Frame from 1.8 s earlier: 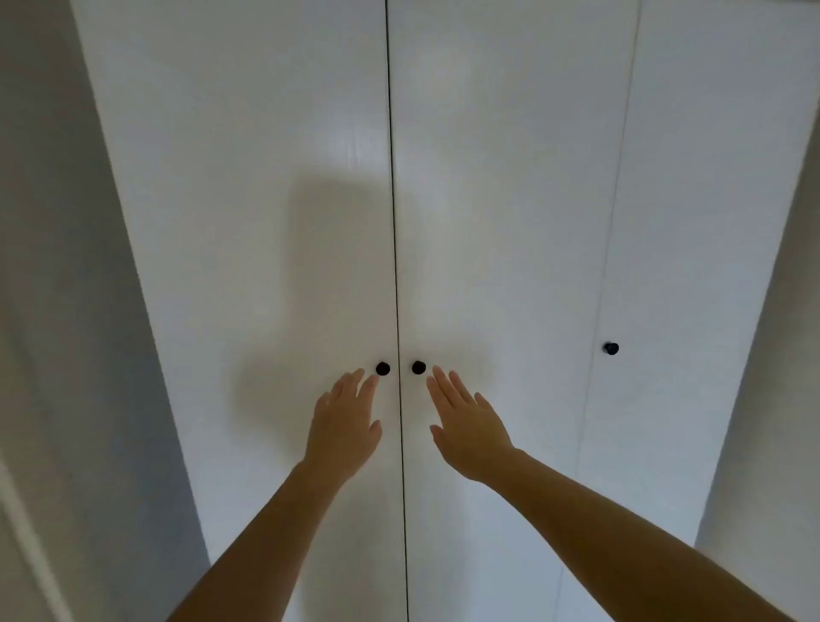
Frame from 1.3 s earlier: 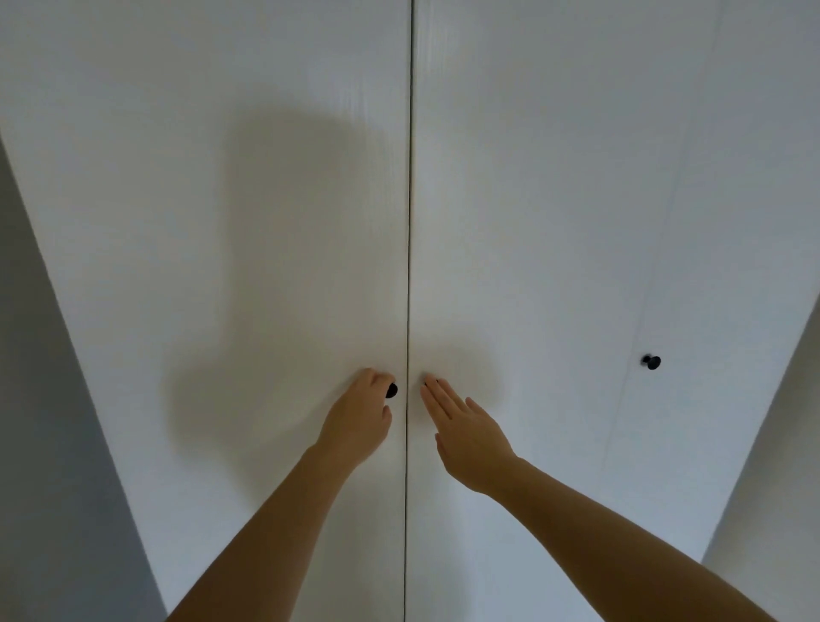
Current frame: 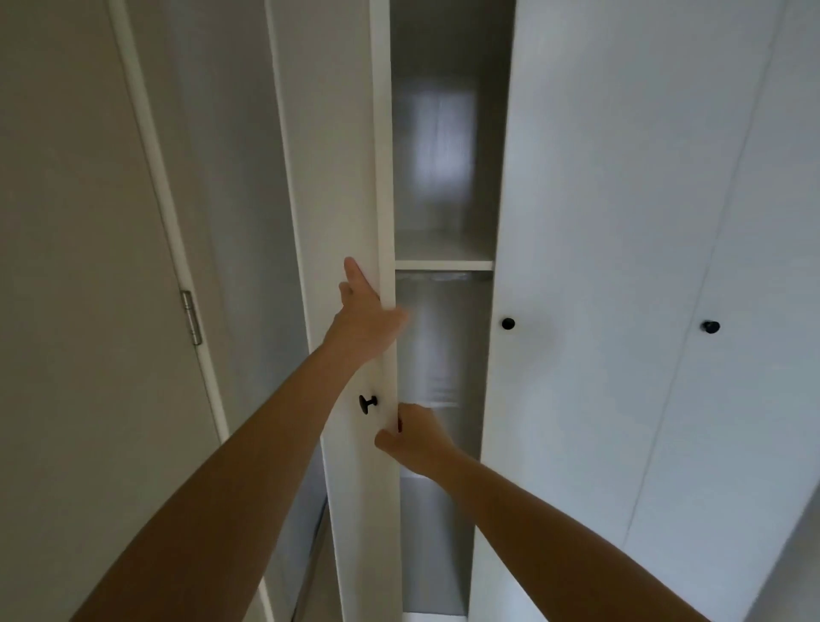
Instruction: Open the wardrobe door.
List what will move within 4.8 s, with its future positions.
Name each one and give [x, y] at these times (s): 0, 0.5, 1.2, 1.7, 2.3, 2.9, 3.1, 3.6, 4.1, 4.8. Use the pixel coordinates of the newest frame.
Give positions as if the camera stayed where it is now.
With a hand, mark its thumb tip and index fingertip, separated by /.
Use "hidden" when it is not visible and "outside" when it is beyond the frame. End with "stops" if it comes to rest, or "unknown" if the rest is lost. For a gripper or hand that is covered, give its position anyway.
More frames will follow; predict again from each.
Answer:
white wardrobe door with black knob: [350, 321] [305, 334] [282, 326] [291, 378] [291, 378] [291, 378] [291, 378] hidden hidden hidden
white wardrobe door with black knob: [596, 301] [596, 301] [596, 301] [596, 301] [589, 289] [611, 311] [657, 317] [776, 336] outside outside
left hand: [399, 311]/[347, 255] [211, 332]/[213, 342] [178, 337]/[103, 269] [434, 352]/[411, 302] [499, 343]/[502, 326] [545, 394]/[528, 399] [607, 426]/[598, 438] outside/[761, 407] outside outside
right hand: [381, 439]/[382, 437] [205, 457]/[251, 403] [259, 420]/[291, 365] [502, 347]/[512, 325] [523, 326]/[503, 324] [558, 338]/[568, 329] [600, 312]/[646, 276] outside outside outside

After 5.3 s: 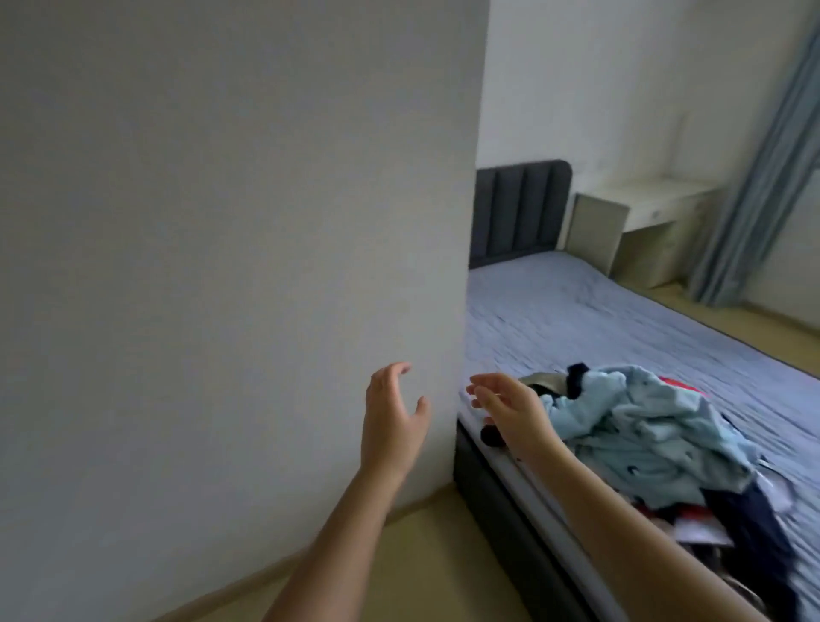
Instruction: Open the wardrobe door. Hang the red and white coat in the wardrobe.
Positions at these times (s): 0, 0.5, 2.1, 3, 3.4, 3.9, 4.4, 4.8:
light blue bird-print fleece pants: [641, 430] [641, 430] [600, 395] [503, 289] [475, 362] [483, 374] stops
red shirt: [679, 383] [679, 383] [679, 383] [679, 383] [679, 383] [679, 383] [668, 391] [644, 397]
left hand: [424, 396]/[408, 367] [600, 388]/[603, 381] [621, 363]/[619, 350] [525, 215]/[520, 211] [527, 331]/[524, 313] [621, 408]/[627, 404] [638, 398]/[648, 399] [654, 374]/[654, 372]
right hand: [476, 391]/[470, 383] [657, 413]/[653, 409] [636, 347]/[629, 344] [526, 252]/[525, 240] [572, 343]/[573, 336] [673, 441]/[674, 434] [680, 458]/[681, 445] [676, 408]/[674, 404]

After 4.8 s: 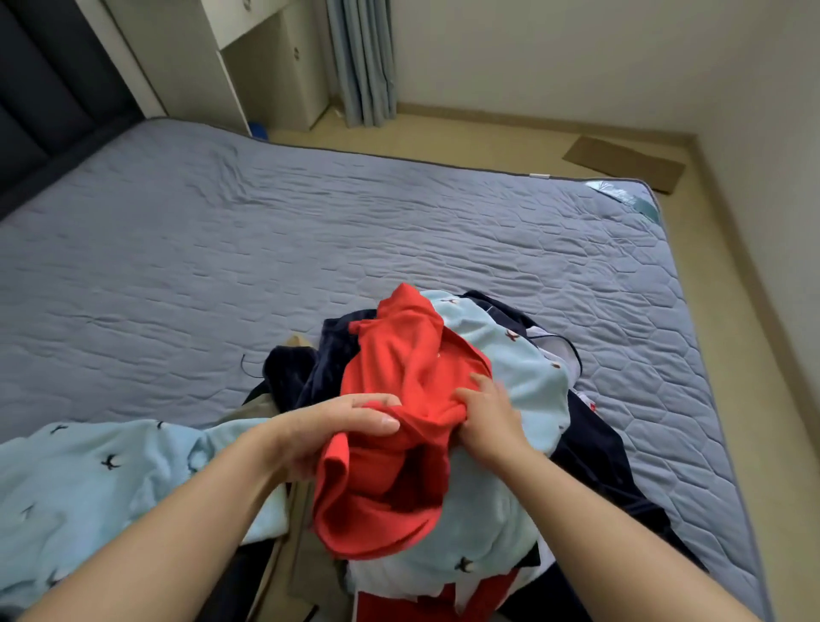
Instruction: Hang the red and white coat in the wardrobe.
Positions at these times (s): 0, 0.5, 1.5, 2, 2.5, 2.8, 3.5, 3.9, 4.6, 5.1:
light blue bird-print fleece pants: [102, 494] [102, 494] [102, 494] [102, 494] [102, 494] [102, 494] [98, 508] [29, 521] [97, 503] [75, 515]
red shirt: [400, 417] [340, 456] [162, 307] stops
light blue bird-print fleece top: [493, 449] [493, 449] [493, 449] [425, 452] [306, 445] [233, 264] [244, 303] stops
navy track pants with white stripes: [602, 462] [602, 462] [602, 462] [602, 462] [602, 462] [602, 462] [602, 462] [602, 462] [602, 462] [485, 415]
left hand: [402, 428]/[401, 428] [258, 444]/[280, 424] [356, 454]/[359, 427] [379, 369]/[410, 386] [186, 401]/[199, 406] [54, 181]/[49, 154] [230, 513]/[258, 475] [106, 544]/[112, 528] [215, 543]/[225, 535] [403, 456]/[404, 439]
right hand: [457, 411]/[448, 398] [281, 429]/[317, 394] [450, 463]/[438, 434] [461, 492]/[462, 379] [320, 414]/[289, 402] [205, 183]/[197, 107] [278, 505]/[273, 478] [307, 512]/[306, 499] [462, 461]/[452, 404] [488, 462]/[475, 457]

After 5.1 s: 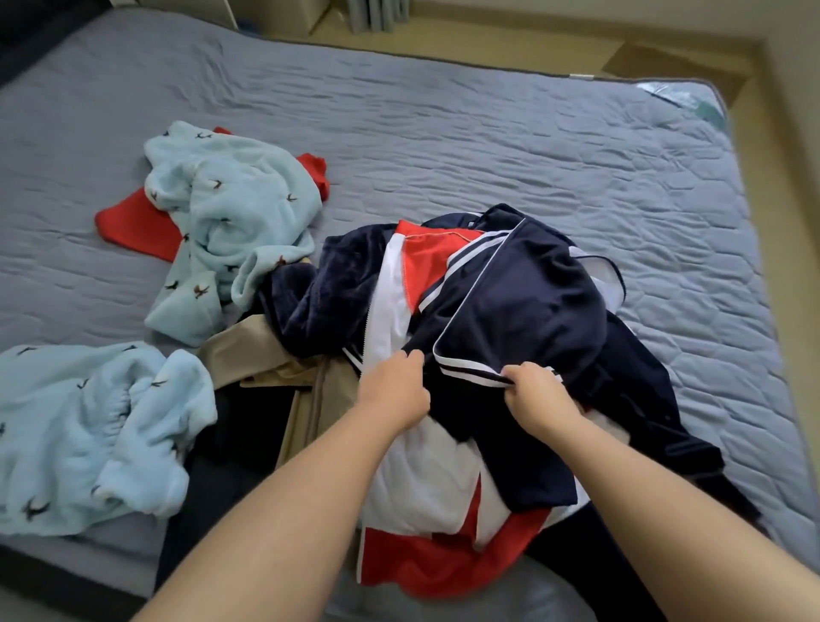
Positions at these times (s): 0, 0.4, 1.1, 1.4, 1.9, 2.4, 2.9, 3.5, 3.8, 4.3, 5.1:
navy track pants with white stripes: [519, 333] [536, 339] [463, 398] [453, 424] [363, 410] outside [138, 415] stops
red and white zip jacket: [429, 468] [429, 468] [429, 468] [429, 468] [429, 468] [429, 468] [429, 468] [479, 392] [487, 415] [491, 414] [488, 407]
left hand: [417, 381]/[417, 363] [440, 366]/[450, 358] [385, 428]/[371, 406] [388, 373]/[401, 366] [235, 194]/[265, 202] unknown
right hand: [518, 390]/[502, 385] [516, 442]/[510, 450] [487, 403]/[489, 405] [476, 378]/[470, 391] [328, 241]/[325, 317] outside [377, 430]/[378, 409] [510, 467]/[501, 462] [556, 569]/[554, 551] [538, 507]/[526, 482] [581, 430]/[575, 421]

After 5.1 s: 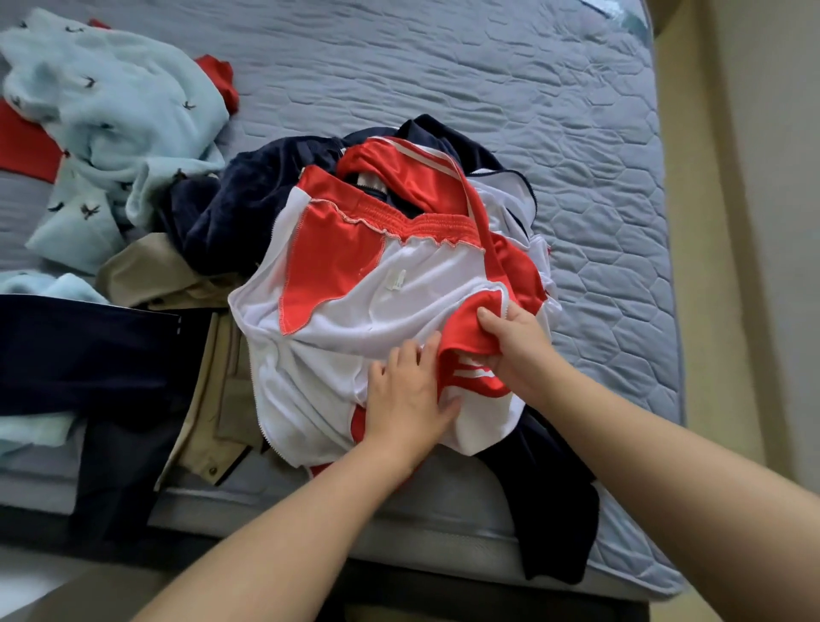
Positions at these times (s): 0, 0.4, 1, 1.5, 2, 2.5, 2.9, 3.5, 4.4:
red and white zip jacket: [391, 301] [430, 291] hidden hidden hidden hidden hidden hidden hidden
left hand: [454, 389]/[434, 351] [451, 172]/[471, 198] unknown
right hand: [475, 316]/[468, 306] [651, 163]/[612, 78] unknown

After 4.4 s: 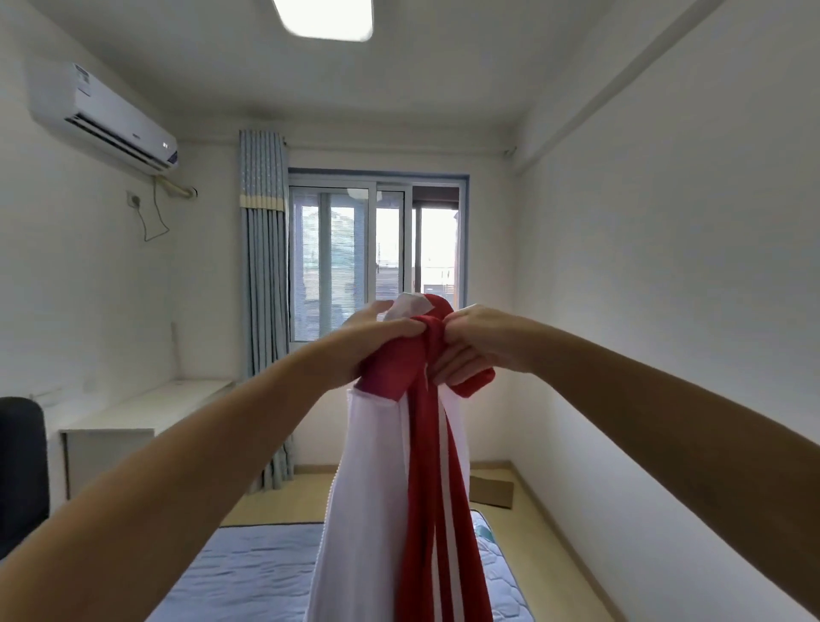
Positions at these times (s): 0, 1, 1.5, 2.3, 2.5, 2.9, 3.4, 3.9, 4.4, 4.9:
red and white zip jacket: [407, 468] [402, 500] [401, 551] outside outside outside stops
left hand: [425, 330]/[416, 316] [272, 337]/[269, 347] [347, 424]/[337, 414] outside outside outside outside outside outside outside
right hand: [443, 344]/[430, 356] [528, 347]/[529, 347] [450, 425]/[437, 403] outside outside outside outside outside outside outside

